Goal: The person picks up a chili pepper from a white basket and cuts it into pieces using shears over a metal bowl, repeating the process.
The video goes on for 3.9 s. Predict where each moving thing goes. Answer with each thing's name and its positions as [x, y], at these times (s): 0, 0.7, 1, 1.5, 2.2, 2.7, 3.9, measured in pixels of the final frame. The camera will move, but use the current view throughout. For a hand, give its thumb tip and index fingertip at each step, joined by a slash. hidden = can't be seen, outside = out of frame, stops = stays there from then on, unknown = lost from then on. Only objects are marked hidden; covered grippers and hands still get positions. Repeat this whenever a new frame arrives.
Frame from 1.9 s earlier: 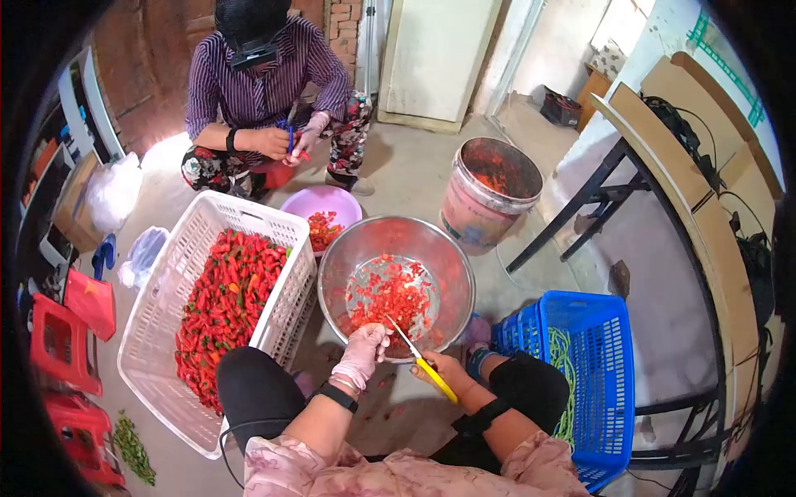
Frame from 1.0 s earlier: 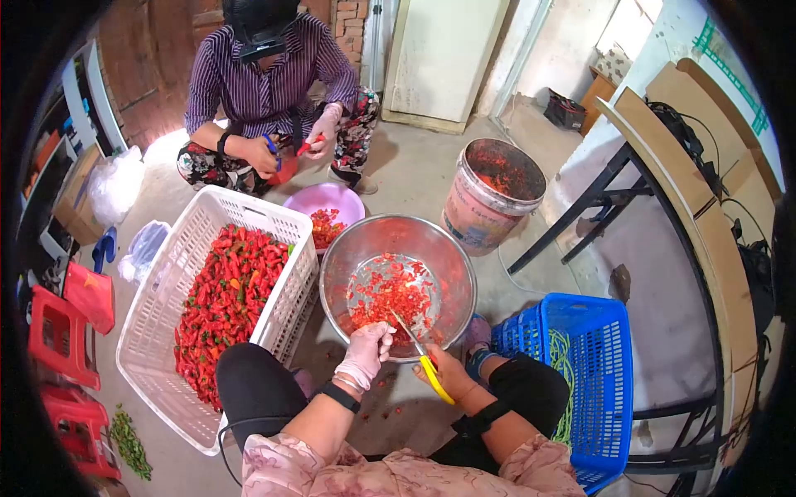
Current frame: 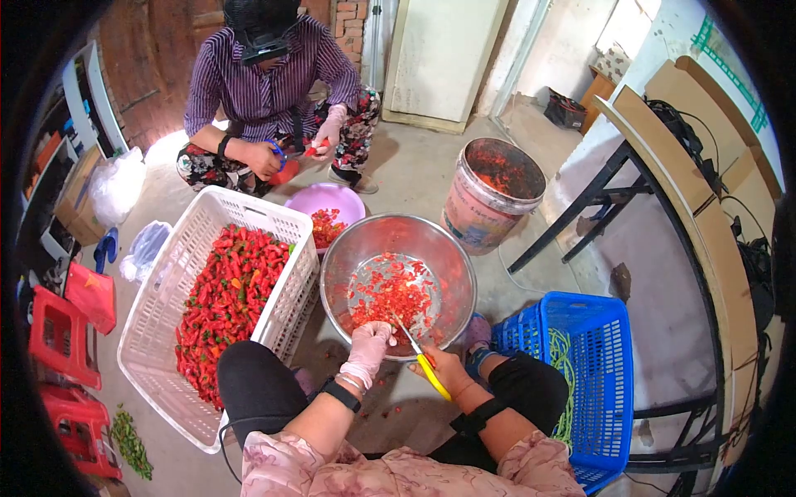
yellow-handled shears: [420, 355] [442, 333] [433, 333] [406, 333] [394, 342] [393, 345] [394, 348]
left hand: [389, 324]/[394, 330] [371, 350]/[366, 349] [320, 292]/[326, 305] [227, 349]/[230, 351] [223, 305]/[225, 290] [221, 309]/[215, 316] [254, 291]/[251, 281]
right hand: [411, 368]/[422, 351] [431, 343]/[434, 332] [425, 339]/[425, 336] [399, 343]/[400, 337] [387, 351]/[388, 343] [392, 348]/[387, 349] [387, 359]/[388, 350]

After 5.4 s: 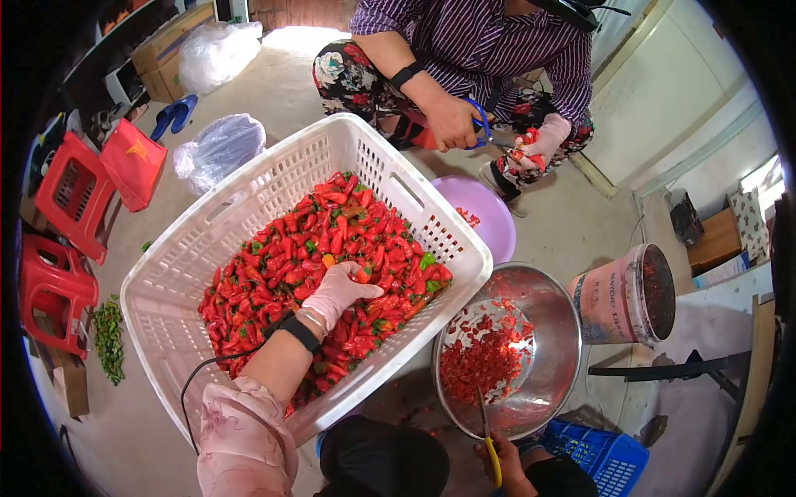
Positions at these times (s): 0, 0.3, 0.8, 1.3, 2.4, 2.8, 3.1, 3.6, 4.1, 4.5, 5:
yellow-handled shears: [488, 439] [487, 438] [485, 435] [487, 434] [486, 438] [485, 438] [484, 439] [486, 439] [490, 434] [498, 441] [581, 478]
handful of red chili peppers: [361, 277] [371, 285] [330, 275] [330, 281] [387, 266] [383, 275] [370, 290] [419, 265] [397, 271] [388, 336] [542, 492]
left hand: [376, 288]/[367, 276] [390, 299]/[373, 286] [343, 280]/[346, 274] [347, 288]/[338, 276] [395, 277]/[395, 266] [387, 282]/[381, 274] [383, 289]/[384, 282] [430, 274]/[420, 258] [416, 275]/[415, 265] [431, 347]/[442, 297] [563, 488]/[562, 478]
right hand: [476, 447]/[481, 434] [476, 446]/[480, 434] [475, 444]/[479, 433] [476, 445]/[482, 428] [478, 446]/[479, 431] [476, 448]/[480, 430] [478, 447]/[479, 432] [489, 441]/[480, 433] [480, 444]/[482, 432] [485, 452]/[487, 438] outside/[574, 467]

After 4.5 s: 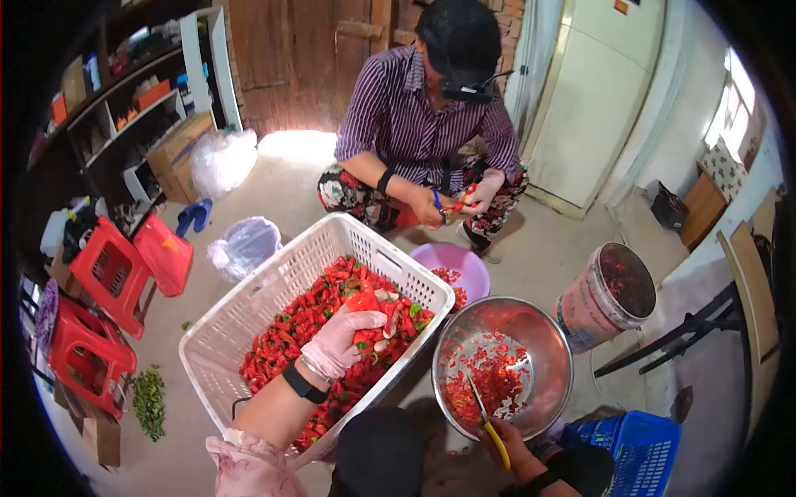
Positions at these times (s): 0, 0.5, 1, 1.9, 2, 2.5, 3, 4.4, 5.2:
yellow-handled shears: [488, 424] [560, 432] [561, 430] [553, 420] [539, 424] [527, 450] stops
handful of red chili peppers: [366, 317] [508, 432] [513, 440] [500, 437] [493, 431] [497, 430] [495, 427] [493, 424] [492, 418]
left hand: [385, 316]/[391, 297] [526, 428]/[525, 421] [528, 433]/[527, 430] [515, 438]/[515, 430] [505, 426]/[503, 420] [509, 427]/[508, 421] [508, 424]/[505, 418] [506, 422]/[502, 413] [506, 414]/[502, 406]
right hand: [478, 433]/[479, 424] [528, 452]/[547, 422] [535, 450]/[551, 422] [532, 434]/[542, 414] [523, 437]/[531, 419] [513, 460]/[519, 443] stops

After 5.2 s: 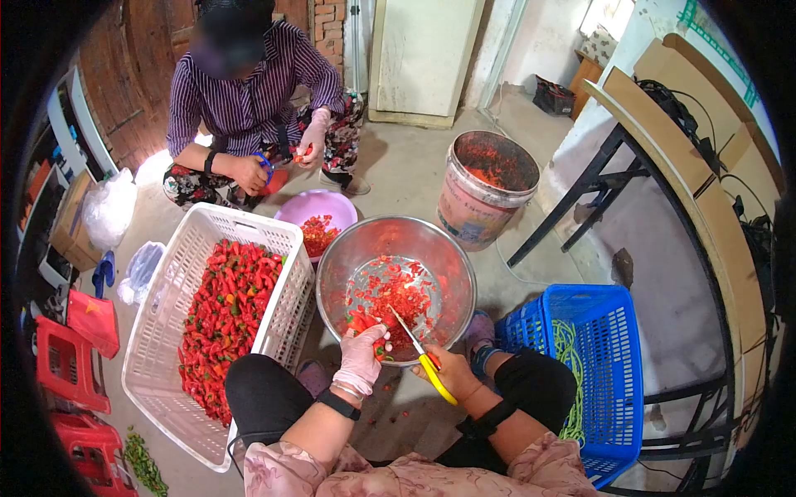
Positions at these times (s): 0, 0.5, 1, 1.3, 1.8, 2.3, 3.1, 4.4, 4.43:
left hand: [382, 327]/[376, 320] [385, 330]/[379, 323] [383, 326]/[379, 322] [382, 326]/[379, 321] [387, 330]/[383, 321] [382, 326]/[377, 319] [383, 328]/[380, 321] [381, 347]/[378, 347] [382, 347]/[378, 347]
right hand: [413, 372]/[424, 349] [412, 376]/[425, 348] [410, 375]/[421, 353] [416, 369]/[421, 350] [413, 376]/[413, 360] [412, 373]/[415, 362] [417, 370]/[414, 367] [413, 387]/[415, 364] [413, 388]/[416, 364]

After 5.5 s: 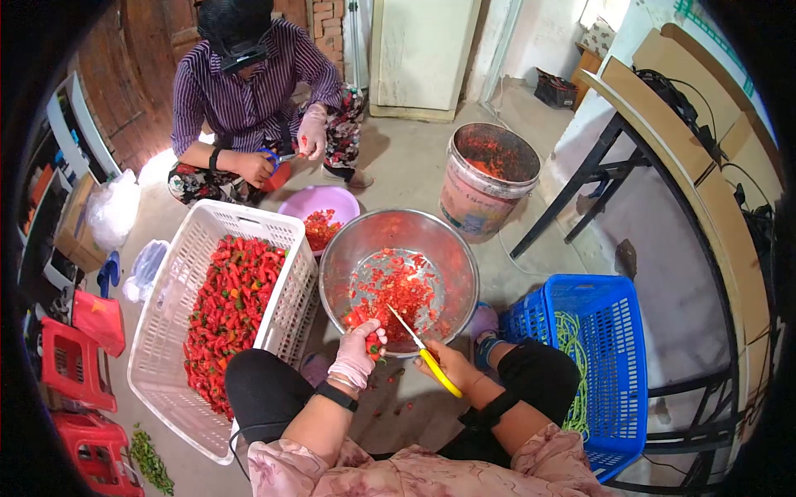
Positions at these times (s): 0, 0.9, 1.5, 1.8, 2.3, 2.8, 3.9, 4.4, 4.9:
left hand: [375, 321]/[375, 322] [386, 324]/[389, 326] [387, 325]/[389, 327] [385, 323]/[389, 324] [385, 323]/[388, 322] [385, 319]/[386, 319] [383, 319]/[384, 320] [383, 317]/[382, 316] [373, 355]/[364, 348]
right hand: [413, 367]/[416, 352] [411, 366]/[421, 348] [411, 367]/[424, 342] [411, 367]/[424, 341] [413, 368]/[428, 340] [411, 365]/[422, 346] [410, 368]/[422, 344] [411, 368]/[422, 348] [416, 349]/[424, 333]

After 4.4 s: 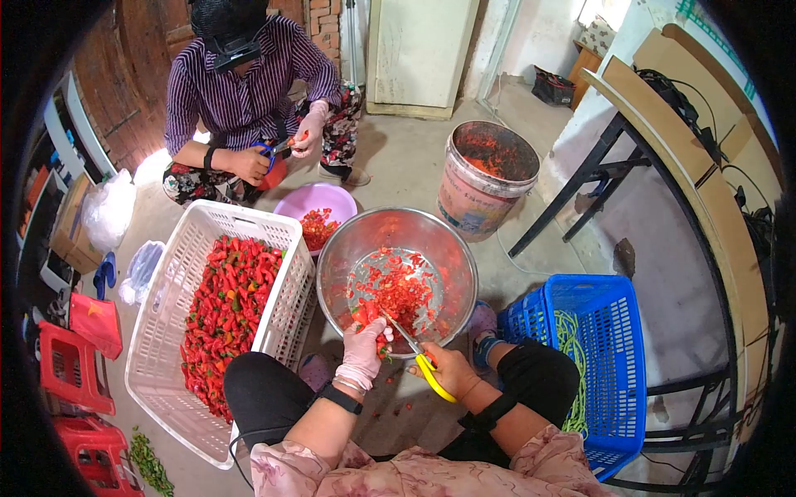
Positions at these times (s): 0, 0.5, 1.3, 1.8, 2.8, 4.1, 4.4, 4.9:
yellow-handled shears: [420, 355] [425, 339] [421, 364] [417, 357] stops
handful of red chili peppers: [371, 327] [367, 340] [366, 343] [366, 336] [374, 335] stops
left hand: [382, 320]/[382, 318] [372, 357]/[363, 350] [379, 343]/[379, 339] [377, 329]/[374, 326] [389, 329]/[385, 325] [383, 326]/[385, 327] stops
right hand: [411, 370]/[422, 351] [417, 352]/[424, 335] [417, 380]/[421, 361] [410, 373]/[416, 354] [413, 364]/[424, 343] [415, 362]/[427, 340] [417, 368]/[425, 342] [413, 369]/[425, 348]

